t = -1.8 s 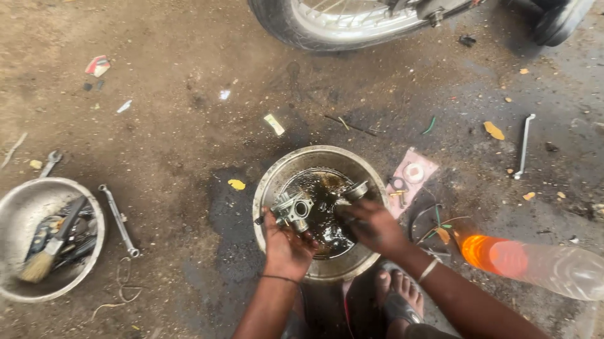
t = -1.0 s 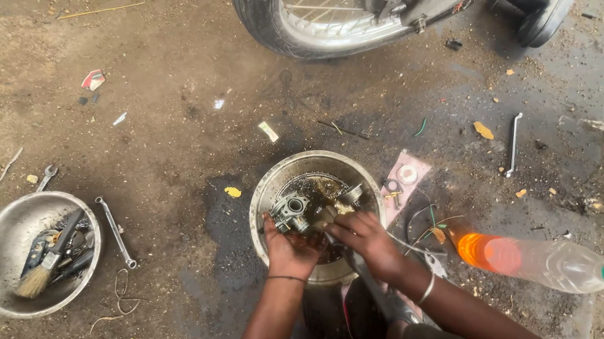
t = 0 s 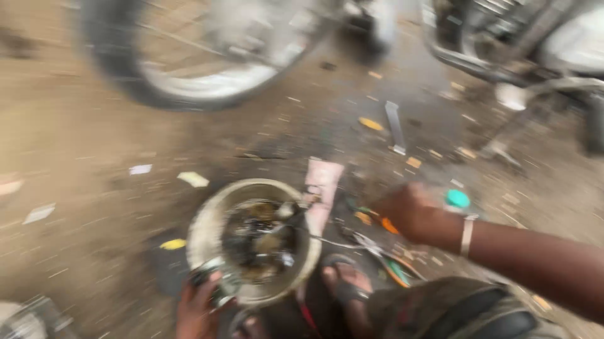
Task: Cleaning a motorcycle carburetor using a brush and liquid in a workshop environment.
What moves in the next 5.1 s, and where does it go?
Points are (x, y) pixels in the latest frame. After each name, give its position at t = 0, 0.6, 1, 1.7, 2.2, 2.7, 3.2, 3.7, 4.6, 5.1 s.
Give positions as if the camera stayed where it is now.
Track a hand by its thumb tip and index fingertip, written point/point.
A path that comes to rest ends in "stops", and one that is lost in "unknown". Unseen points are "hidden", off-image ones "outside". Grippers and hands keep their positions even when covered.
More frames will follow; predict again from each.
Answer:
silver metal carburetor: (213, 282) (178, 285) (252, 240) (266, 236) (262, 238) (260, 239) (257, 241) (260, 242) (262, 243) (277, 238)
plastic bottle of orange liquid with green cap: (425, 213) (462, 169) (503, 119) (350, 159) (340, 173) (348, 188) (351, 193) (352, 199) (356, 223) (348, 216)
left hand: (215, 276)/(207, 267) (180, 278)/(180, 262) (235, 241)/(247, 232) (243, 241)/(256, 224) (237, 238)/(249, 225) (223, 236)/(238, 228) (218, 234)/(234, 226) (225, 229)/(228, 216) (226, 232)/(233, 221) (247, 224)/(249, 213)

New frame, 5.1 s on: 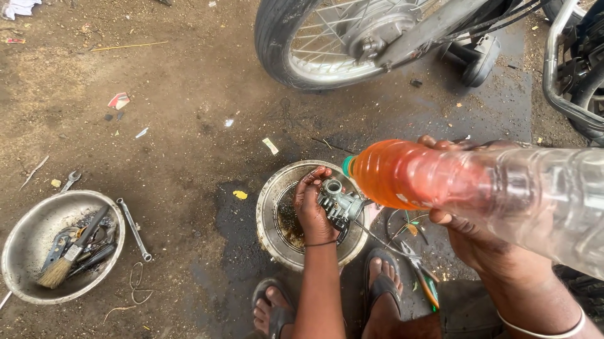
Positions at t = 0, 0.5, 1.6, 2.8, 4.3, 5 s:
silver metal carburetor: (339, 203) (340, 202) (339, 203) (330, 217) (335, 183) (337, 178)
plastic bottle of orange liquid with green cap: (479, 190) (488, 196) (495, 199) (514, 229) (498, 199) (513, 192)
left hand: (316, 180)/(320, 170) (316, 182)/(324, 174) (314, 181)/(321, 173) (306, 188)/(314, 181) (352, 190)/(323, 175) (358, 192)/(336, 162)
right hand: (441, 218)/(474, 158) (441, 219)/(476, 164) (449, 219)/(462, 169) (459, 263)/(489, 191) (402, 189)/(449, 169) (435, 205)/(465, 150)

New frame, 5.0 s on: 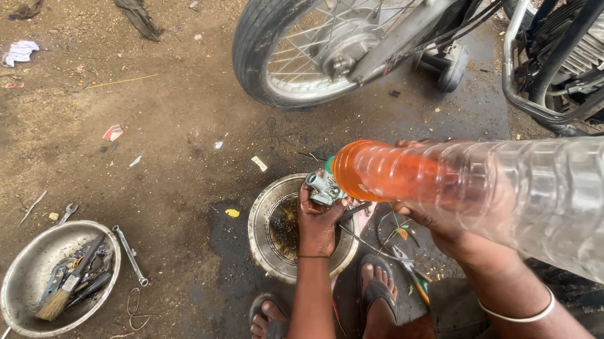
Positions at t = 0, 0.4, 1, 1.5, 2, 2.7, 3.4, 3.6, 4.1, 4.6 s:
plastic bottle of orange liquid with green cap: (470, 188) (468, 194) (467, 187) (467, 190) (470, 186) (473, 194) (464, 198) (464, 200) (462, 195) (468, 149)
left hand: (345, 200)/(323, 173) (343, 199)/(318, 171) (347, 195)/(327, 171) (333, 193)/(322, 174) (309, 196)/(305, 168) (309, 202)/(319, 192) (299, 192)/(314, 185) (301, 195)/(321, 184) (313, 195)/(323, 199) (333, 188)/(335, 192)
right hand: (403, 206)/(426, 153) (406, 212)/(438, 157) (402, 205)/(420, 155) (398, 209)/(412, 165) (396, 208)/(418, 163) (384, 202)/(410, 164) (397, 213)/(424, 168) (389, 200)/(409, 171) (405, 201)/(433, 172) (391, 192)/(404, 134)

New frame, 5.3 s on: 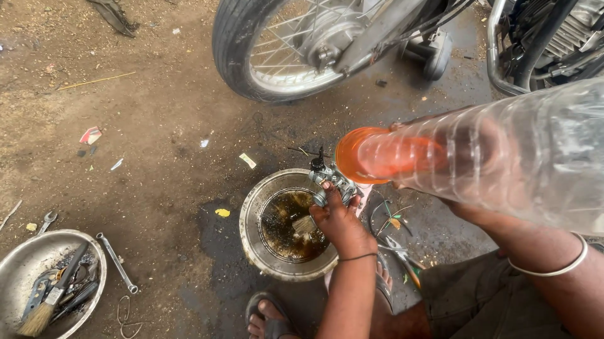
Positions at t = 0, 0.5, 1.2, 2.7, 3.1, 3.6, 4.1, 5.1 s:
silver metal carburetor: (332, 183) (335, 181) (335, 179) (343, 185) (337, 189) (336, 192) (340, 193) (347, 201)
plastic bottle of orange liquid with green cap: (472, 155) (475, 156) (483, 168) (487, 138) (479, 159) (477, 170) (478, 169) (476, 153)
left hand: (325, 185)/(328, 200) (331, 184)/(328, 194) (323, 190)/(325, 187) (322, 194)/(328, 173) (310, 189)/(324, 176) (313, 189)/(328, 177) (315, 187)/(332, 173) (333, 177)/(331, 186)
right hand: (405, 178)/(423, 135) (411, 179)/(421, 138) (422, 189)/(439, 140) (437, 184)/(471, 109) (412, 187)/(423, 145) (424, 193)/(439, 153) (429, 203)/(446, 156) (417, 197)/(429, 145)

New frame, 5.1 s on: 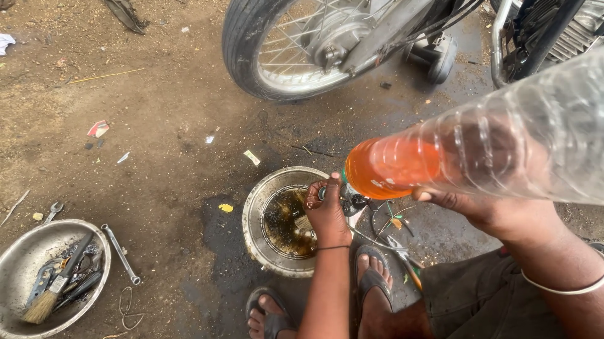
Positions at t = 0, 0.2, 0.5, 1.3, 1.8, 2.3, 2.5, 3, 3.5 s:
silver metal carburetor: (347, 199) (347, 197) (349, 199) (344, 199) (342, 198) (344, 201) (344, 204) (346, 203) (335, 201)
plastic bottle of orange liquid with green cap: (477, 149) (478, 147) (479, 150) (486, 160) (488, 161) (486, 161) (485, 165) (489, 162) (495, 136)
left hand: (334, 175)/(332, 183) (316, 175)/(328, 184) (318, 179)/(334, 187) (318, 184)/(328, 186) (319, 185)/(333, 185) (315, 184)/(335, 188) (316, 185)/(335, 189) (315, 185)/(334, 189) (299, 182)/(320, 180)
right hand: (418, 193)/(431, 140) (419, 191)/(447, 130) (417, 190)/(430, 140) (415, 197)/(425, 149) (413, 199)/(426, 148) (408, 202)/(431, 143) (408, 197)/(426, 152) (407, 190)/(431, 148) (421, 186)/(448, 155)

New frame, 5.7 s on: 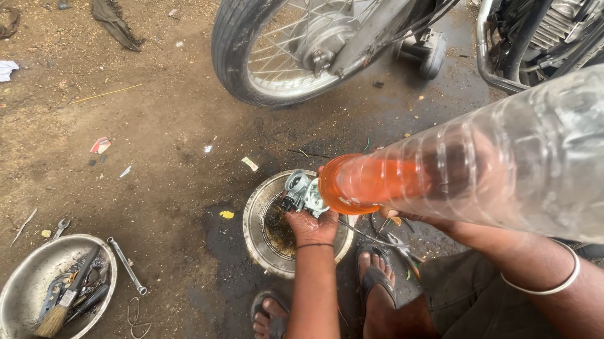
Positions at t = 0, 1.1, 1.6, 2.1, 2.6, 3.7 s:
plastic bottle of orange liquid with green cap: (464, 168) (478, 157) (481, 158) (481, 158) (478, 163) (478, 173)
left hand: (288, 185)/(305, 173) (284, 185)/(307, 175) (282, 183)/(302, 172) (286, 181)/(285, 175) (280, 185)/(293, 174) (291, 192)/(309, 178)
right hand: (396, 202)/(406, 159) (414, 192)/(428, 136) (403, 194)/(418, 140) (404, 192)/(423, 143) (399, 195)/(421, 146) (405, 189)/(433, 149)

